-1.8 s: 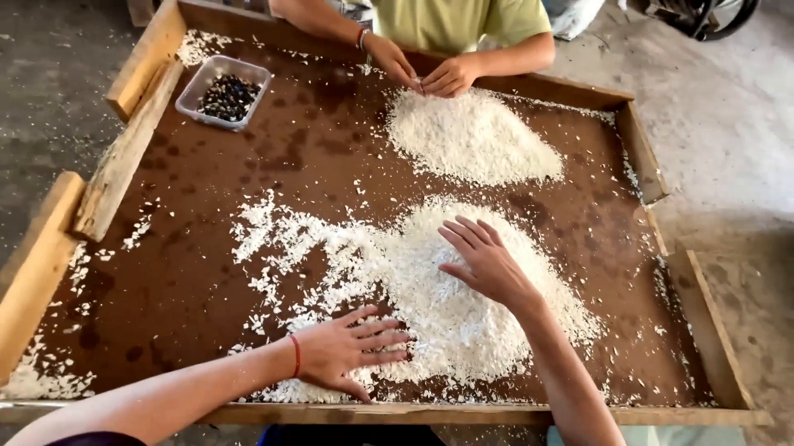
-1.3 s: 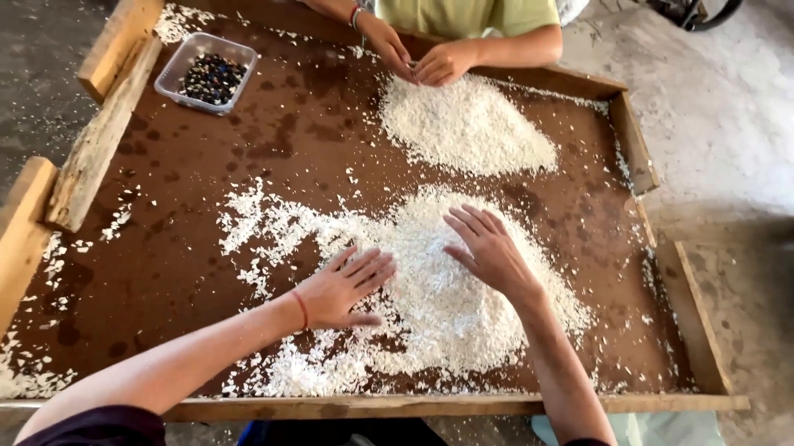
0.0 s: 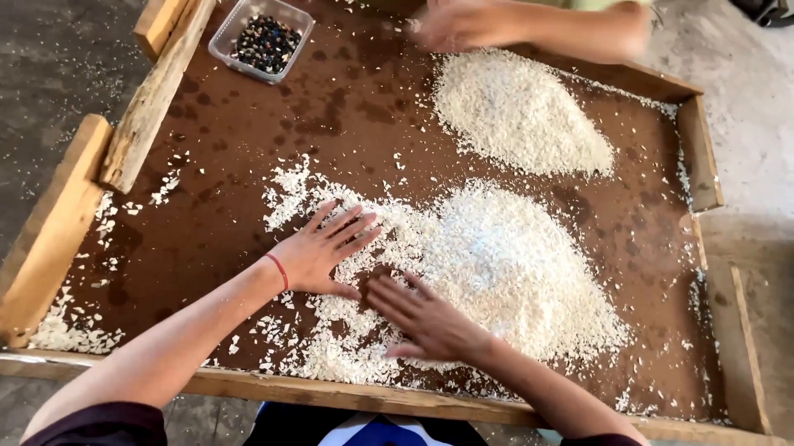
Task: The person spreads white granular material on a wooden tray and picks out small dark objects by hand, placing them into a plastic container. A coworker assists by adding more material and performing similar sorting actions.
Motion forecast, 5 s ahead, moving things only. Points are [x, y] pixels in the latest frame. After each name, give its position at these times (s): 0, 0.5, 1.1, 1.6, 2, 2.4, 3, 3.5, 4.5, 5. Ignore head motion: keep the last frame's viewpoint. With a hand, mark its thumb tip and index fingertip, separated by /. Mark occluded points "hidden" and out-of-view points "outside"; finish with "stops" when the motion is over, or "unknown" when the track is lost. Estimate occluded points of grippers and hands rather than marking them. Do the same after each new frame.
pile of white granules: [469, 279] [467, 278] [463, 277] [461, 277] [460, 276] [462, 276] [463, 276] [463, 275] [446, 272] [454, 275]
left hand: [364, 303]/[382, 232] [359, 315]/[388, 238] [361, 278]/[381, 230] [363, 293]/[382, 233] [363, 295]/[381, 232] [365, 294]/[383, 232] [364, 292]/[379, 229] [365, 297]/[380, 232] [380, 338]/[407, 282] [377, 349]/[413, 286]
right hand: [379, 360]/[364, 298] [376, 353]/[369, 287] [376, 383]/[343, 327] [380, 306]/[391, 250] [369, 332]/[373, 270] [379, 291]/[392, 238] [369, 316]/[372, 254] [373, 313]/[371, 251] [448, 242]/[468, 203] [457, 253]/[469, 207]

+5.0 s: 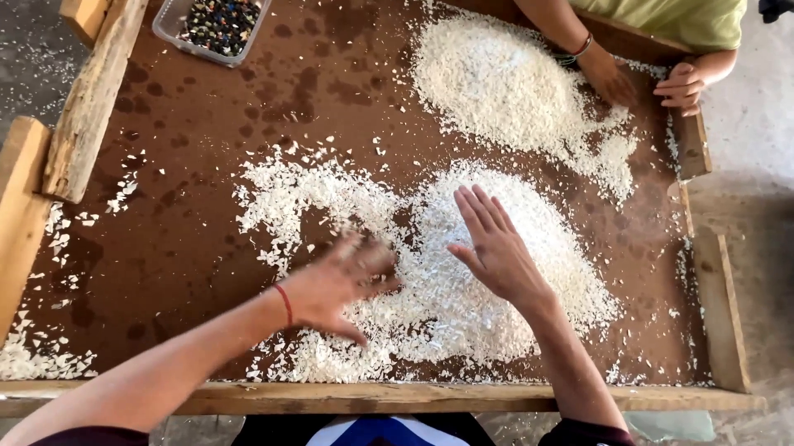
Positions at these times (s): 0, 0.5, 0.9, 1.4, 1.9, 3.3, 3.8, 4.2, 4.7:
pile of white granules: [440, 266] [452, 259] [458, 264] [462, 267] [460, 265] [461, 265] [454, 264] [459, 269] [451, 271]
left hand: [365, 349]/[399, 280] [400, 344]/[425, 282] [393, 367]/[436, 324] [404, 385]/[449, 363] [405, 376]/[447, 357] [425, 367]/[436, 365] [442, 368]/[480, 352] [430, 363]/[451, 319] [372, 357]/[389, 297]
right hand: [442, 246]/[453, 194] [573, 224]/[577, 176] [593, 225]/[595, 180] [611, 228]/[608, 181] [606, 228]/[604, 181] [597, 224]/[598, 185] [589, 224]/[592, 187] [458, 327]/[456, 296] [440, 368]/[428, 302]

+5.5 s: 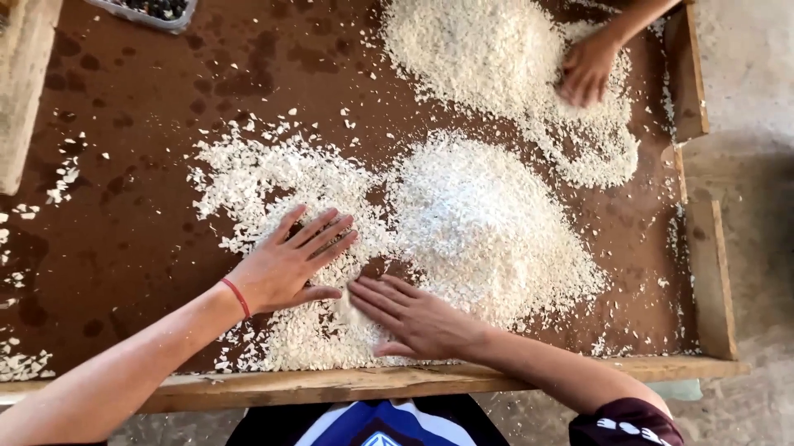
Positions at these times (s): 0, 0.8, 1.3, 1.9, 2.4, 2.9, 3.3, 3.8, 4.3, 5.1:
left hand: [346, 300]/[358, 237] [342, 294]/[348, 224] [346, 302]/[354, 234] [343, 299]/[350, 229] [343, 300]/[348, 226] [340, 300]/[346, 225] [341, 300]/[342, 223] [338, 318]/[344, 229] [338, 315]/[344, 227] [340, 298]/[345, 222]
right hand: [367, 357]/[349, 298] [371, 300]/[383, 236] [372, 266]/[397, 206] [356, 253]/[377, 197] [384, 214]/[420, 168] [349, 260]/[369, 202] [362, 243]/[375, 192] [329, 303]/[324, 242] [334, 301]/[322, 246] [410, 225]/[413, 217]

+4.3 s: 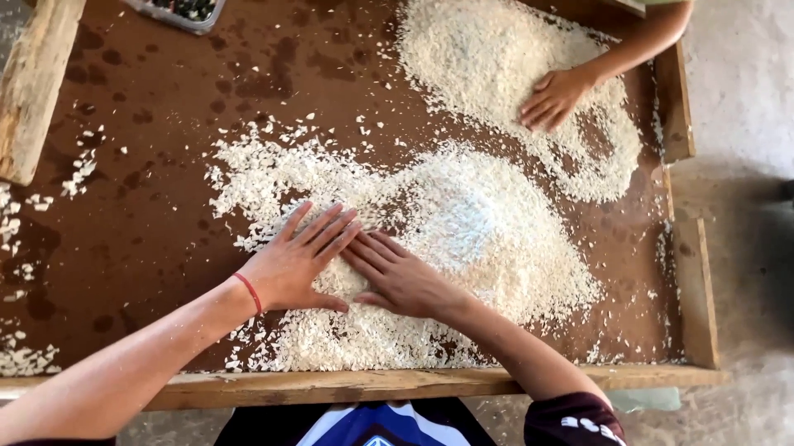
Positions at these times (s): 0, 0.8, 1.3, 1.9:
pile of white granules: [422, 254] [422, 254] [415, 256] [403, 254]
left hand: [353, 315]/[360, 229] [352, 299]/[361, 224] [351, 298]/[359, 226] [345, 303]/[351, 230]
right hand: [349, 302]/[338, 247] [421, 231]/[424, 223] [424, 225]/[422, 221] [407, 223]/[405, 216]

